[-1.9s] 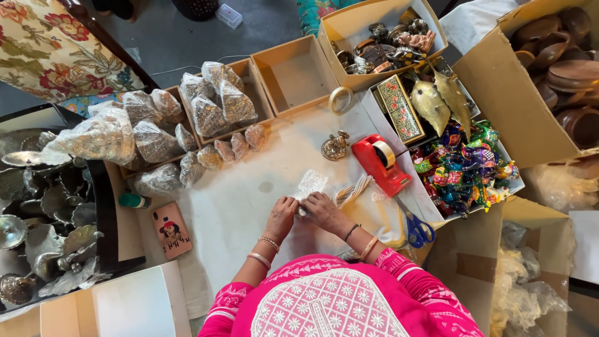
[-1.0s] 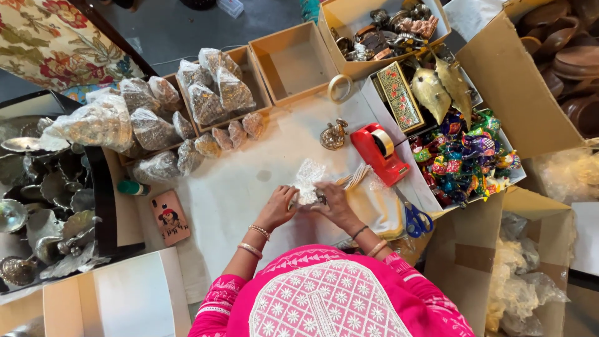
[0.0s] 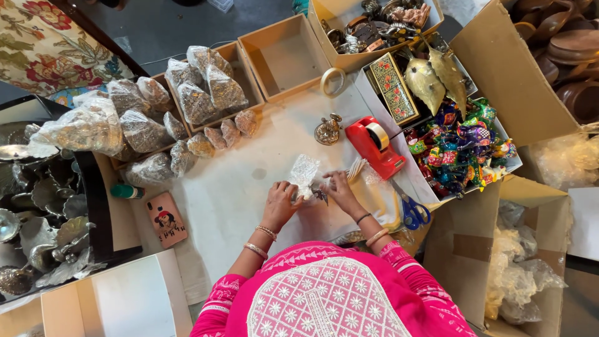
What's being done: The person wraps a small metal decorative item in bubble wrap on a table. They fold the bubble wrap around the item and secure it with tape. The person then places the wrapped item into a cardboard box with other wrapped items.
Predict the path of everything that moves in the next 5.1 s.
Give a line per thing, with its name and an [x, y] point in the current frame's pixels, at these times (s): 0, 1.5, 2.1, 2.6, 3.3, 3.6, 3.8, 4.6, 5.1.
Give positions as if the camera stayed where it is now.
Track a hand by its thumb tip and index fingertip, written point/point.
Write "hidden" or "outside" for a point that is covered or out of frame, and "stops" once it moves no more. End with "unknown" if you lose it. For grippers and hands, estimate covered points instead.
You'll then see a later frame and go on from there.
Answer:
small metal ornament with round base: [315, 194] [294, 180] [302, 183] [301, 184] [299, 183] [299, 179] [303, 183] stops
small sheet of bubble wrap: [303, 175] [289, 175] [290, 172] [289, 172] [284, 171] [283, 170] [284, 170] [277, 183] [282, 180]
left hand: [301, 197]/[297, 190] [280, 194]/[286, 184] [286, 193]/[292, 185] [294, 191]/[295, 178] [299, 195]/[296, 185] [300, 190]/[295, 185] [294, 187]/[294, 185] [295, 187]/[296, 182] [299, 188]/[296, 180]
right hand: [321, 185]/[325, 178] [310, 185]/[311, 176] [310, 170]/[314, 170] [303, 205]/[303, 193] [300, 184]/[298, 172] [298, 185]/[297, 169] [298, 174]/[297, 166] [298, 176]/[296, 172] [304, 194]/[300, 186]

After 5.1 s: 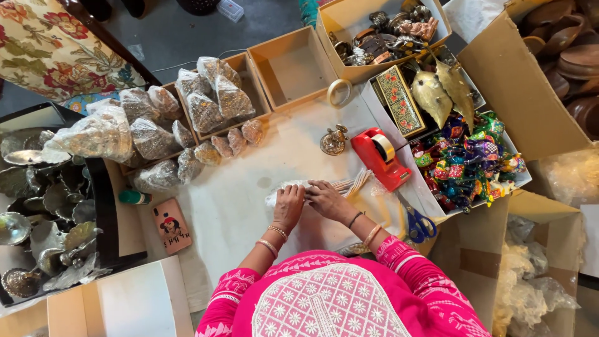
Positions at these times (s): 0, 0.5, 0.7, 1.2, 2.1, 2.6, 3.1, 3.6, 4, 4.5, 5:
small sheet of bubble wrap: [287, 189] [289, 189] [292, 192] [290, 188] [288, 190] [291, 189] [298, 189] [302, 188] stops
strip of clear tape: hidden hidden hidden hidden hidden hidden hidden [400, 165] [405, 164] [411, 174] [401, 192]
right hand: [310, 204]/[305, 196] [309, 200]/[305, 188] [307, 198]/[307, 191] [308, 198]/[305, 190] [306, 191]/[309, 186] [313, 183]/[312, 178] [406, 170]/[408, 163] [402, 169]/[406, 168] [409, 166]/[412, 163] [414, 177]/[420, 175] [403, 188]/[404, 189]

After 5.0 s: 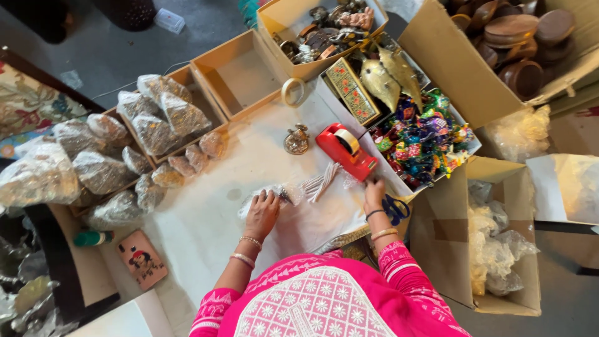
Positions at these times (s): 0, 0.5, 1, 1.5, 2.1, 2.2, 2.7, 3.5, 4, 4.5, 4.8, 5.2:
small sheet of bubble wrap: [273, 193] [265, 195] [259, 197] [260, 194] [261, 195] [260, 195] [260, 194] [263, 194] stops
strip of clear tape: [368, 180] [294, 188] [274, 187] [277, 184] hidden hidden hidden hidden hidden hidden hidden hidden
left hand: [278, 205]/[275, 199] [276, 205]/[273, 199] [274, 205]/[274, 200] [275, 201]/[272, 193] [276, 200]/[272, 187] [277, 201]/[272, 187] [276, 202]/[272, 187] [272, 202]/[271, 185] [273, 201]/[274, 196] stops
right hand: [369, 175]/[370, 176] [299, 189]/[300, 187] [274, 189]/[274, 188] [277, 189]/[280, 180] [276, 195]/[277, 189] [277, 193]/[278, 188] [277, 194]/[277, 188] [282, 183]/[281, 176] [294, 184]/[289, 181] [282, 197]/[279, 192] [280, 197]/[280, 195] [282, 189]/[280, 179]

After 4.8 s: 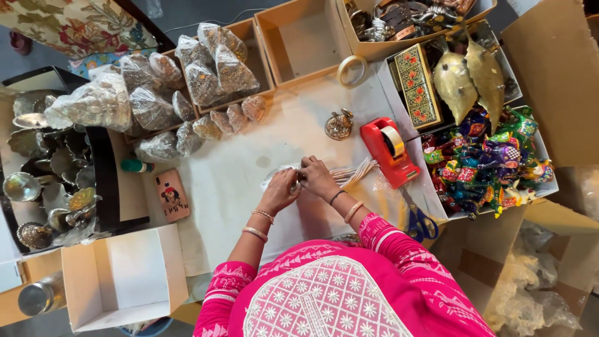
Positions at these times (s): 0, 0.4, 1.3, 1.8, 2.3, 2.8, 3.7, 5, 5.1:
left hand: [298, 187]/[296, 177] [299, 184]/[296, 177] [294, 185]/[294, 167] [293, 185]/[293, 167] [294, 185]/[293, 168] [293, 186]/[292, 168] [294, 186]/[292, 166] [299, 186]/[299, 175] [299, 186]/[299, 175]
right hand: [301, 179]/[301, 178] [304, 173]/[305, 162] [305, 173]/[305, 166] [300, 185]/[296, 176] [299, 185]/[296, 181] [301, 178]/[300, 179] [298, 167]/[300, 162] [308, 157]/[306, 157] [305, 155]/[304, 154]

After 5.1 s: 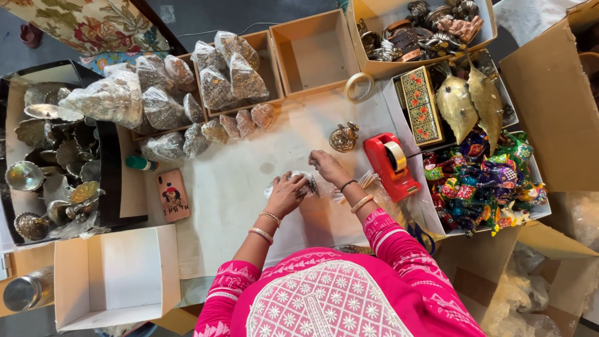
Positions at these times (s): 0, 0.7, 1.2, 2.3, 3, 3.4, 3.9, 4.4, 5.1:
small sheet of bubble wrap: [294, 181] [296, 180] [292, 183] [290, 185] [289, 184] [292, 185] [292, 185] [300, 185] [301, 193]
left hand: [306, 193]/[307, 181] [305, 193]/[305, 180] [306, 192]/[303, 172] [306, 193]/[302, 172] [304, 196]/[306, 180] [305, 195]/[309, 178] [302, 193]/[309, 176] [309, 196]/[307, 177] [294, 190]/[298, 184]
right hand: [314, 163]/[312, 162] [314, 168]/[308, 165] [311, 175]/[311, 175] [308, 181]/[309, 173] [308, 189]/[311, 184] [318, 183]/[321, 174] [321, 188]/[325, 187] [316, 185]/[317, 180] [310, 185]/[305, 183]

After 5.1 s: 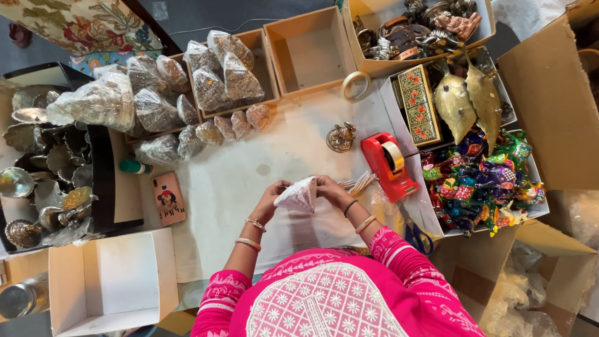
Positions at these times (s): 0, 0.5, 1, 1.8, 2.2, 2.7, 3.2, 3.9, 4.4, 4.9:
small sheet of bubble wrap: [299, 195] [297, 186] [297, 183] [299, 185] [300, 185] [294, 190] [295, 195] [287, 185] [288, 183] [282, 181]
left hand: [291, 192]/[295, 186] [293, 193]/[296, 187] [281, 194]/[288, 186] [286, 196]/[285, 191] [289, 195]/[286, 186] [281, 191]/[287, 189] [293, 197]/[296, 190] [282, 183]/[283, 176] [280, 185]/[277, 180] [276, 184]/[271, 178]
right hand: [308, 187]/[302, 184] [306, 189]/[299, 186] [306, 185]/[301, 183] [305, 185]/[299, 180] [304, 184]/[298, 181] [299, 188]/[293, 182] [299, 194]/[292, 183] [294, 204]/[297, 175] [285, 198]/[286, 179] [286, 191]/[287, 175]

